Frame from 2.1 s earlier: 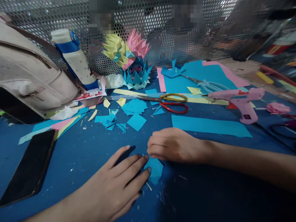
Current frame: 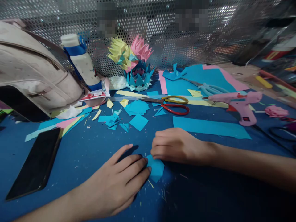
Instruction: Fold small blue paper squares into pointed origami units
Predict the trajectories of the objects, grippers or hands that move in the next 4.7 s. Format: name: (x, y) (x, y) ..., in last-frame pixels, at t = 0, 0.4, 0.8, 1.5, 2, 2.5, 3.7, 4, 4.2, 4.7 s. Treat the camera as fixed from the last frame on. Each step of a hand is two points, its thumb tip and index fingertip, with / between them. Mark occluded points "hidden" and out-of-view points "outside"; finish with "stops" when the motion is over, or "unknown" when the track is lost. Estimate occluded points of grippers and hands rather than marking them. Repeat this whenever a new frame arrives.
left hand: (141, 189)/(152, 171) (141, 190)/(152, 171) (139, 188)/(152, 171) (139, 185)/(151, 170) (140, 185)/(152, 169) (142, 184)/(152, 170) (136, 184)/(151, 171) (137, 185)/(155, 172) (138, 188)/(155, 173) (138, 187)/(149, 174)
right hand: (154, 156)/(156, 155) (157, 154)/(155, 155) (155, 161)/(164, 159) (156, 155)/(156, 154) (158, 155)/(156, 155) (159, 157)/(159, 156) (160, 167)/(160, 161) (158, 161)/(165, 161) (154, 153)/(157, 154) (156, 157)/(153, 158)

